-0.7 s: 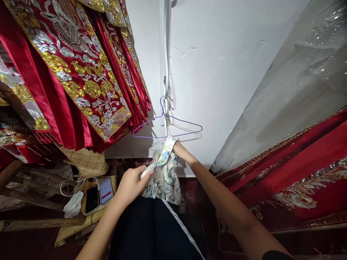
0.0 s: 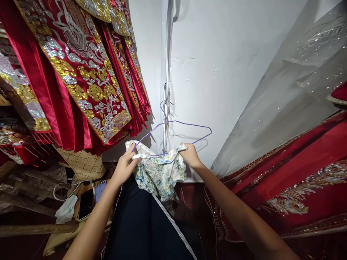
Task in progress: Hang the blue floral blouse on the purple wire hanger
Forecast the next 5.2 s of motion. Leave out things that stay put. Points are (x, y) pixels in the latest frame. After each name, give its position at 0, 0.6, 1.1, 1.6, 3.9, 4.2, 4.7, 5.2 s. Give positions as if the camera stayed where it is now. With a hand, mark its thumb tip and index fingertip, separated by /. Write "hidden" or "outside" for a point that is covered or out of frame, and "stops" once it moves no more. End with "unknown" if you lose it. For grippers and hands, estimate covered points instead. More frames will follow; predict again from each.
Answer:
blue floral blouse: (160, 172) (159, 168) (167, 160) (170, 162) (173, 159) (176, 152) (153, 217) (152, 162)
purple wire hanger: (171, 132) (172, 131) (169, 125) (172, 128) (163, 121) (158, 115) (133, 164) (172, 131)
left hand: (139, 158)/(137, 166) (140, 142)/(141, 148) (146, 137)/(140, 142) (144, 139)/(142, 137) (139, 132)/(141, 130) (138, 129)/(139, 128) (152, 143)/(156, 139) (136, 153)/(147, 156)
right hand: (180, 150)/(184, 153) (177, 152)/(180, 155) (198, 141)/(195, 132) (198, 144)/(192, 142) (212, 133)/(196, 132) (225, 119)/(199, 116) (158, 164)/(157, 140) (183, 153)/(189, 134)

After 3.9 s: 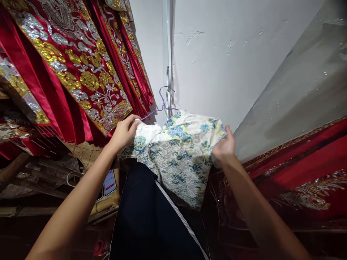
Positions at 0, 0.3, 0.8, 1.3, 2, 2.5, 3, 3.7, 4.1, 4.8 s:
blue floral blouse: (176, 150) (180, 143) (153, 208) (155, 153) (168, 153) (160, 150) (159, 151) (168, 150) (170, 153) (167, 151)
purple wire hanger: (165, 110) (159, 102) (131, 156) (175, 120) (168, 118) (171, 112) stops
left hand: (139, 122)/(142, 120) (139, 119)/(140, 118) (152, 134)/(156, 130) (137, 144)/(149, 147) (155, 167)/(151, 160) (160, 172)/(158, 164) (154, 174)/(143, 167) (169, 176)/(170, 181) (161, 141)/(163, 127) (154, 124)/(154, 125)
right hand: (220, 121)/(202, 121) (239, 104)/(207, 102) (161, 155)/(159, 130) (187, 143)/(194, 123) (192, 146)/(191, 145) (170, 165)/(171, 174) (174, 169)/(176, 175) (180, 127)/(177, 132) (172, 131)/(169, 137) (168, 138)/(167, 145)

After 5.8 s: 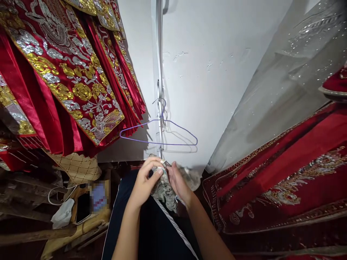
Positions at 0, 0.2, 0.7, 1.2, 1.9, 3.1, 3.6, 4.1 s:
blue floral blouse: (167, 186) (168, 191) (152, 171) (157, 173) (161, 166) (168, 161) (167, 162) (173, 155)
purple wire hanger: (160, 131) (160, 131) (160, 131) (160, 131) (173, 129) (160, 122) (159, 123) (165, 118)
left hand: (163, 169)/(165, 172) (159, 169)/(164, 172) (133, 169)/(128, 177) (137, 172)/(128, 181) (138, 146)/(138, 150) (136, 131)/(137, 127) (126, 134)/(128, 136) (131, 127)/(133, 123)
right hand: (167, 163)/(157, 172) (160, 181)/(159, 178) (164, 141)/(161, 142) (168, 144)/(167, 146) (181, 153)/(181, 155) unknown

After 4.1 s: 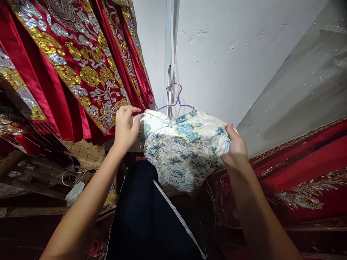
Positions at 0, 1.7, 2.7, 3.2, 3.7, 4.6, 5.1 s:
blue floral blouse: (182, 148) (176, 149) (170, 146) (163, 143) (163, 144) (169, 147) (165, 147)
purple wire hanger: (177, 108) (168, 104) (169, 118) stops
left hand: (139, 116)/(142, 113) (147, 141)/(152, 131) (158, 154)/(159, 151) (159, 159)/(160, 163) (162, 164)/(160, 165) (171, 172)/(172, 174) (172, 173)/(174, 173)
right hand: (228, 123)/(223, 125) (213, 109)/(207, 113) (195, 155)/(192, 160) unknown

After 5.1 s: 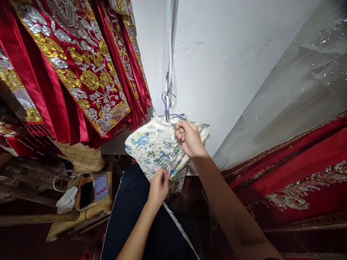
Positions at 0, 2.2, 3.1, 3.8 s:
blue floral blouse: (163, 150) (170, 196) (161, 174) (164, 167)
purple wire hanger: (167, 116) (167, 116) (167, 116) (179, 126)
left hand: (169, 176)/(171, 177) (168, 165)/(173, 166) (145, 181)/(134, 193) (135, 145)/(132, 155)

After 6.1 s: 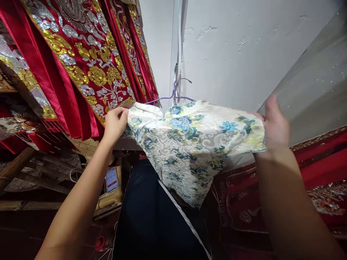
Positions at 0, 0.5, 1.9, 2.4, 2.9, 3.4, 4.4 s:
blue floral blouse: (187, 144) (177, 141) (172, 144) (165, 184) (168, 167) (181, 144) (174, 153)
purple wire hanger: (173, 100) (168, 97) (151, 115) (144, 131) (159, 139) (184, 107) (177, 119)
left hand: (127, 112)/(130, 113) (132, 118)/(133, 114) (145, 146)/(148, 150) (155, 134)/(158, 131) (147, 136)/(144, 135) (160, 140)/(159, 142) (162, 152)/(162, 159)
right hand: (255, 100)/(231, 118) (219, 109)/(212, 116) (199, 113)/(199, 119) (166, 217)/(159, 174) (203, 145)/(199, 147) (224, 123)/(216, 126) (207, 159)/(206, 159)

